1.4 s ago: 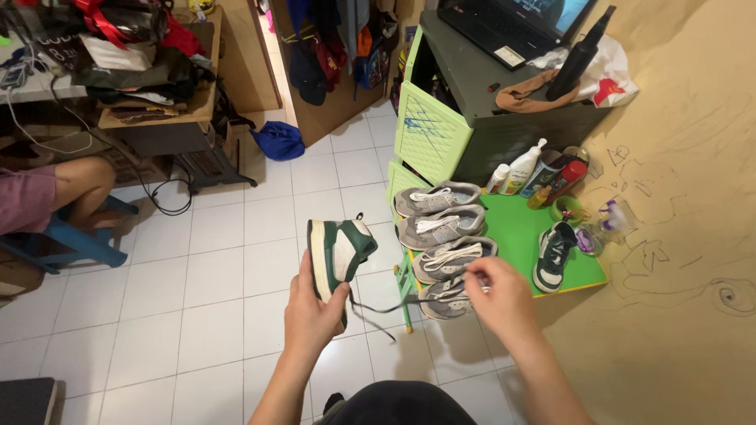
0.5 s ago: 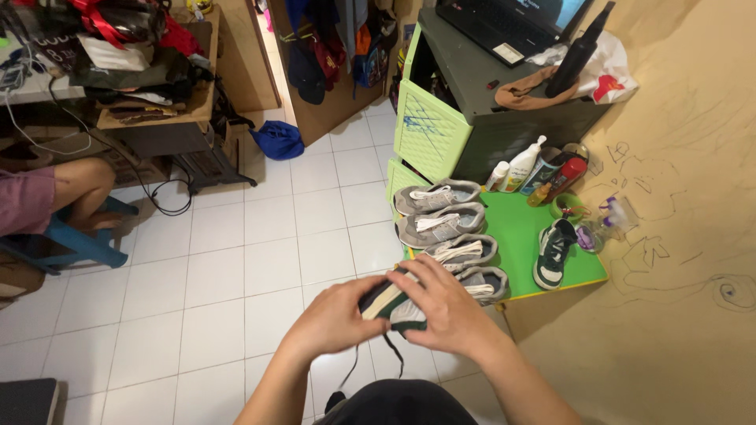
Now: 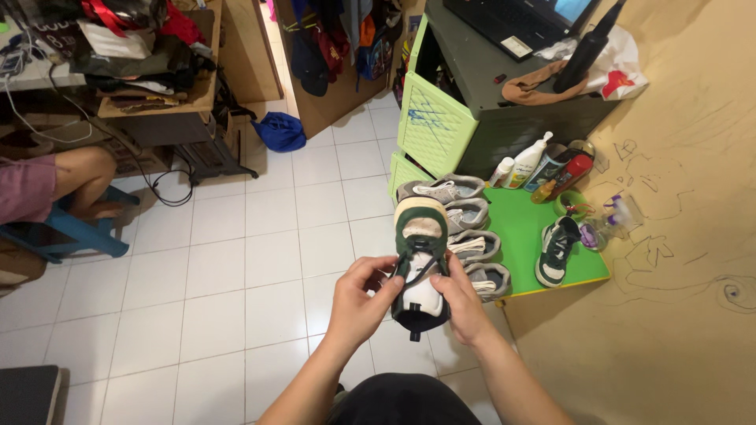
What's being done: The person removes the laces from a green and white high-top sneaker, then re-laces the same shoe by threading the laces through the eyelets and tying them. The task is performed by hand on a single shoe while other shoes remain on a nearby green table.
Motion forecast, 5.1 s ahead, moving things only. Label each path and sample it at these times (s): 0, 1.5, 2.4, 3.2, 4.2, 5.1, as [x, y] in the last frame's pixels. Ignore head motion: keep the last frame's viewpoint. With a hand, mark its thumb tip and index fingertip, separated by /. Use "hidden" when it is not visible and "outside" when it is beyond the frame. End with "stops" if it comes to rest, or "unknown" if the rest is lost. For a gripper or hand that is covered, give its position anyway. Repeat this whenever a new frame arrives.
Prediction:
green and white high-top sneaker: [421, 262] [430, 258] [405, 281] [400, 292] [398, 295] [406, 297]
dark shoelace: [416, 267] [427, 258] [407, 276] [395, 273] [400, 281] [408, 279]
left hand: [397, 283]/[394, 264] [408, 273]/[394, 251] [406, 284]/[373, 258] [387, 285]/[375, 261] [391, 294]/[365, 271] [411, 299]/[403, 297]
right hand: [437, 279]/[429, 248] [447, 274]/[442, 244] [418, 289]/[423, 282] [405, 285]/[405, 268] [412, 289]/[415, 277] [422, 286]/[423, 280]

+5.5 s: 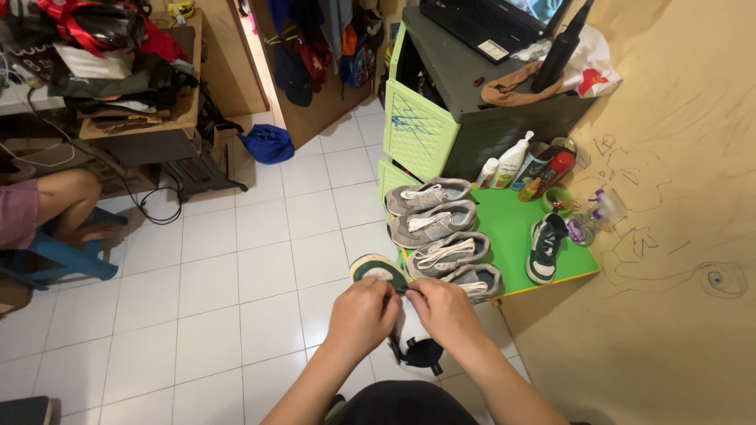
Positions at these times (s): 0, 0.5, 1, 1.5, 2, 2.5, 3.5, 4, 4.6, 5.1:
green and white high-top sneaker: [399, 311] [409, 299] [400, 307] [409, 293] [406, 298] [416, 294] [405, 297] [455, 262] [400, 301] [392, 312]
dark shoelace: [398, 288] [387, 288] [396, 286] [392, 280] [408, 274] [383, 285] [399, 279] [366, 297] [394, 276] [387, 288]
left hand: [396, 298]/[387, 300] [366, 296]/[354, 287] [393, 301]/[390, 301] [366, 287]/[363, 276] [403, 284]/[400, 285] [339, 292]/[337, 291] [395, 297]/[389, 297] [272, 284]/[276, 288] [387, 309]/[361, 270] [386, 318]/[359, 266]
right hand: [409, 293]/[411, 288] [422, 281]/[422, 277] [411, 288]/[411, 284] [425, 274]/[425, 269] [420, 280]/[421, 276] [433, 271]/[434, 268] [416, 276]/[418, 271] [477, 248]/[479, 242] [417, 287]/[416, 284] [396, 300]/[391, 277]

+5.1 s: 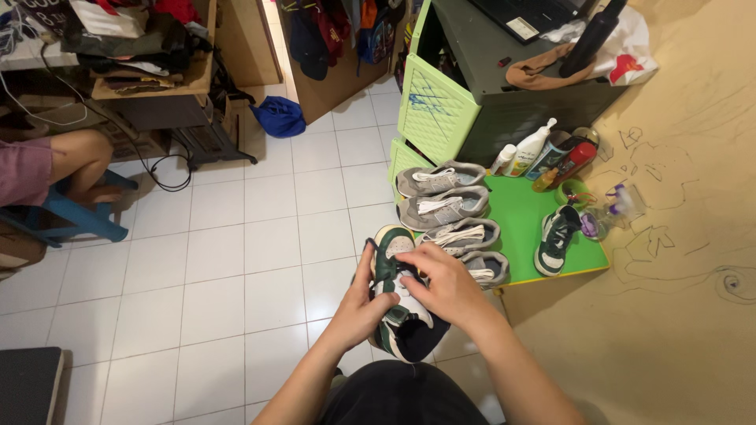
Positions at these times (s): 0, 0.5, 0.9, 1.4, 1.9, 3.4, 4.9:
green and white high-top sneaker: [399, 293] [395, 299] [392, 310] [396, 314] [392, 317] [395, 313] [389, 281]
dark shoelace: [396, 268] [391, 272] [394, 284] [398, 295] [387, 293] [390, 290] [382, 259]
left hand: [393, 298]/[368, 244] [380, 297]/[375, 251] [389, 293]/[367, 273] [385, 301]/[394, 297] [384, 301]/[386, 294] [378, 296]/[370, 303] [378, 266]/[368, 272]
right hand: [404, 281]/[401, 257] [407, 275]/[409, 274] [402, 293]/[406, 288] [409, 308]/[417, 301] [394, 305]/[396, 298] [400, 302]/[406, 297] [391, 280]/[392, 262]

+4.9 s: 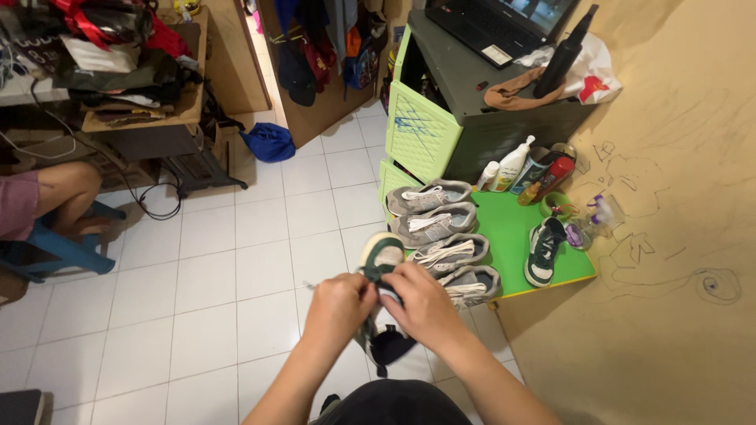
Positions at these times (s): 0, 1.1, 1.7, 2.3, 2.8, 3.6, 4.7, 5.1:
green and white high-top sneaker: [384, 300] [389, 306] [334, 276] [383, 304] [388, 311] [392, 318] [392, 310] [394, 328]
dark shoelace: [376, 279] [384, 285] [381, 271] [387, 288] [385, 291] [391, 293] [392, 288] [392, 304]
left hand: [373, 285]/[363, 292] [380, 294]/[371, 297] [320, 267]/[316, 269] [370, 302]/[365, 299] [377, 308]/[370, 291] [382, 311]/[382, 311] [390, 295]/[386, 295] [389, 309]/[381, 307]
right hand: [386, 299]/[386, 281] [394, 298]/[398, 292] [468, 279]/[469, 274] [395, 302]/[399, 287] [399, 296]/[399, 287] [402, 300]/[405, 296] [404, 297]/[402, 288] [400, 306]/[401, 303]

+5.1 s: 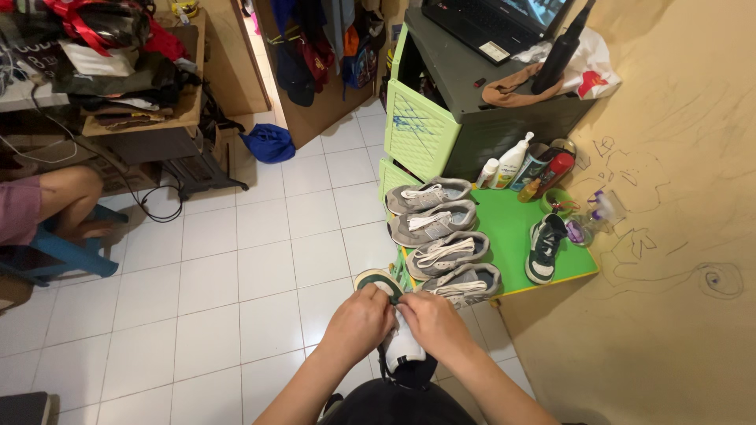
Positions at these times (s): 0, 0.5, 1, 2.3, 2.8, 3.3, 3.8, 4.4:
green and white high-top sneaker: [396, 327] [402, 321] [399, 316] [396, 312] [403, 305] [390, 300] [388, 316] [388, 332]
dark shoelace: [393, 303] [399, 298] [388, 293] [388, 292] [381, 289] [403, 299] [398, 316] [402, 341]
left hand: [391, 308]/[382, 306] [398, 311]/[391, 303] [385, 305]/[381, 290] [387, 300]/[382, 294] [360, 290]/[359, 291] [388, 309]/[363, 261] [386, 301]/[358, 259] [384, 327]/[377, 265]
right hand: [401, 306]/[402, 302] [409, 297]/[413, 294] [403, 292]/[407, 291] [402, 289]/[406, 288] [415, 278]/[416, 274] [406, 279]/[406, 276] [383, 294]/[388, 283] [396, 322]/[398, 315]

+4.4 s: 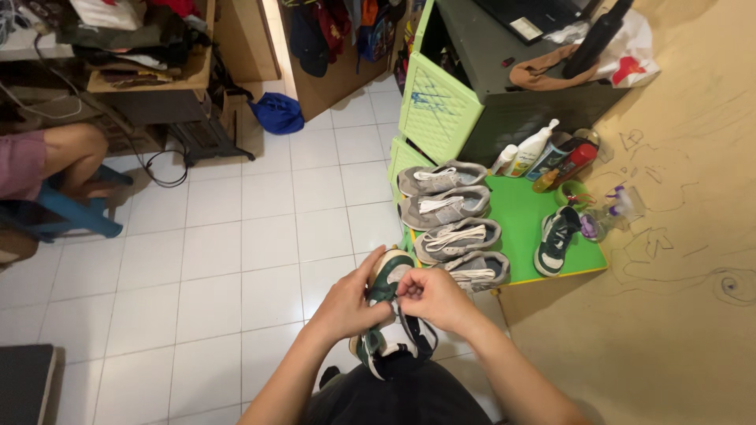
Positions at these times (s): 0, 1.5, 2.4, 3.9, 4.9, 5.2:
green and white high-top sneaker: [391, 312] [377, 316] [353, 321] [346, 294] [386, 303] [380, 284]
dark shoelace: [404, 321] [393, 302] [361, 298] [489, 296] [396, 282] [406, 288]
left hand: [388, 307]/[384, 244] [377, 305]/[390, 249] [359, 312]/[371, 257] [336, 276]/[336, 224] [386, 284]/[376, 231] [377, 267]/[365, 219]
right hand: [399, 302]/[401, 296] [403, 293]/[405, 285] [361, 307]/[364, 301] [612, 287]/[616, 275] [398, 298]/[404, 297] [413, 322]/[418, 323]

